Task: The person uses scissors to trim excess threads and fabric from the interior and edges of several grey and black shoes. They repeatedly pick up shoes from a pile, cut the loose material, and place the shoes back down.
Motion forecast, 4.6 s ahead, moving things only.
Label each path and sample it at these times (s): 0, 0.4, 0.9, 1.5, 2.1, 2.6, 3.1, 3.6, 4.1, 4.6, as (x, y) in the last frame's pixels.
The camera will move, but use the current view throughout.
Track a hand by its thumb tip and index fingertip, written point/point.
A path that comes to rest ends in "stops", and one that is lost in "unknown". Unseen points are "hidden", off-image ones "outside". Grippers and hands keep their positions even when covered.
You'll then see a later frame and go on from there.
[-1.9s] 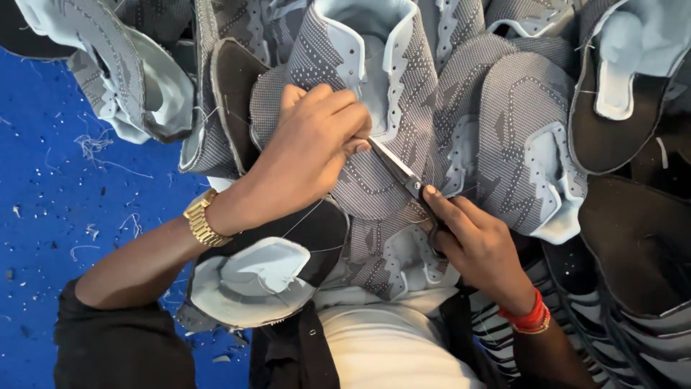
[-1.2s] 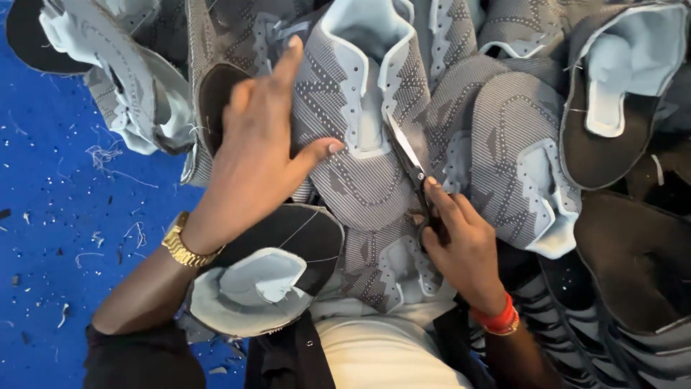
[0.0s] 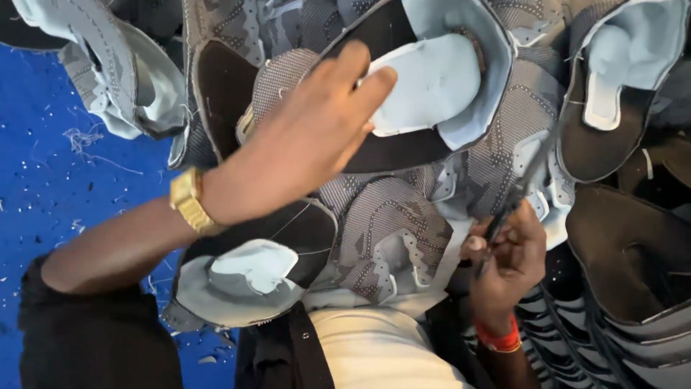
black-handled scissors: (512, 202) (422, 181) (424, 175) (417, 172) (414, 170) (416, 163) (432, 187) (458, 173) (453, 162) (446, 156)
grey knit shoe upper with pale blue tongue: (405, 86) (405, 89) (407, 86) (404, 89) (401, 88) (411, 90) (410, 84) (423, 88) (418, 87) (414, 85)
left hand: (365, 123)/(386, 81) (358, 111)/(364, 109) (361, 87)/(364, 79) (354, 102)/(363, 90) (359, 101)/(355, 99) (373, 83)/(368, 77) (425, 103)/(443, 88) (433, 65)/(440, 58) stops
right hand: (478, 235)/(525, 203) (435, 234)/(435, 187) (438, 233)/(437, 183) (426, 234)/(427, 177) (425, 230)/(425, 174) (425, 224)/(427, 170) (442, 243)/(446, 195) (449, 230)/(469, 181) (444, 222)/(464, 169) (438, 214)/(459, 163)

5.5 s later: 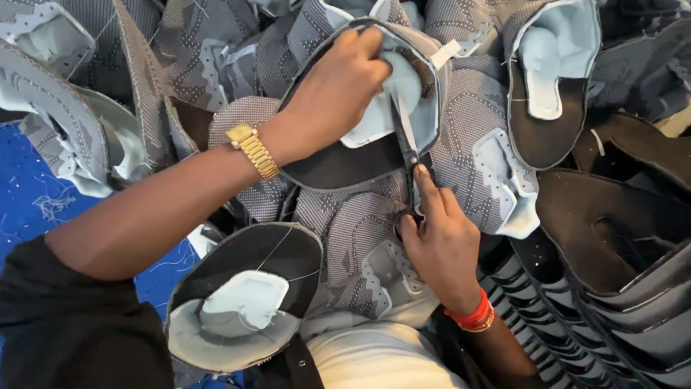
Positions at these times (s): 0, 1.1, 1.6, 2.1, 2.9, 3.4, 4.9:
black-handled scissors: (411, 159) (419, 171) (417, 165) (412, 155) (408, 154) (409, 154) (410, 167)
left hand: (367, 86)/(372, 82) (384, 99)/(385, 84) (382, 85)/(385, 68) (373, 79)/(383, 76) (379, 79)/(382, 79) (376, 78)/(378, 80) (364, 93)/(371, 89)
right hand: (407, 213)/(422, 165) (417, 227)/(429, 176) (412, 219)/(427, 171) (408, 209)/(424, 160) (409, 207)/(420, 160) (406, 205)/(418, 158) (411, 222)/(420, 172)

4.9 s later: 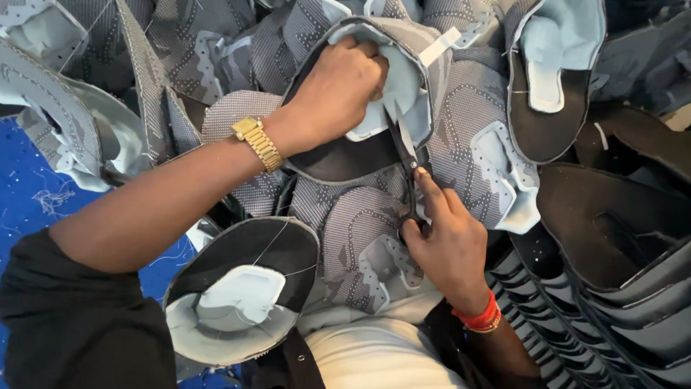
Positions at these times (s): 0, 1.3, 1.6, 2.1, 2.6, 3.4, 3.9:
black-handled scissors: (410, 163) (405, 165) (430, 178) (457, 146) (446, 117) (524, 32) (457, 87)
grey knit shoe upper with pale blue tongue: (362, 102) (361, 100) (357, 100) (365, 89) (360, 136) (407, 30) (379, 70)
left hand: (364, 88)/(371, 84) (360, 67)/(380, 54) (362, 122)/(377, 96) (387, 175)/(398, 170) (360, 144)/(382, 57) (337, 94)/(391, 99) (371, 171)/(386, 142)
right hand: (411, 219)/(420, 168) (418, 216)/(416, 169) (431, 227)/(442, 186) (436, 190)/(470, 146) (401, 161)/(435, 126) (459, 61)/(481, 61) (426, 135)/(443, 107)

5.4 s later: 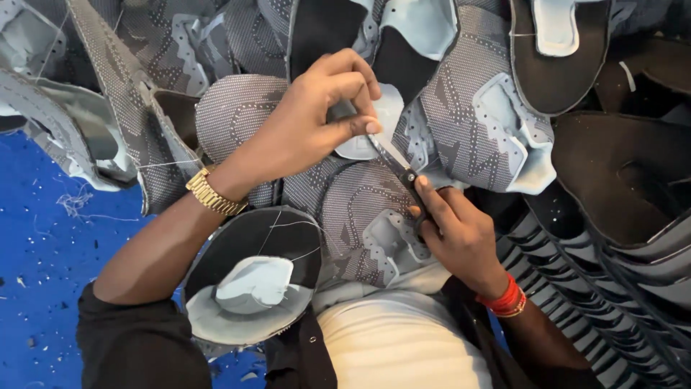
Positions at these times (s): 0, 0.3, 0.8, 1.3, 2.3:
black-handled scissors: (408, 177) (405, 177) (422, 178) (410, 180) (437, 150)
left hand: (379, 128)/(356, 119) (378, 123)/(356, 115) (374, 123)/(368, 112) (354, 106)/(354, 104) (352, 86)/(357, 67)
right hand: (425, 212)/(422, 176) (426, 222)/(415, 179) (428, 222)/(435, 180) (428, 226)/(424, 179) (428, 203)/(441, 159)

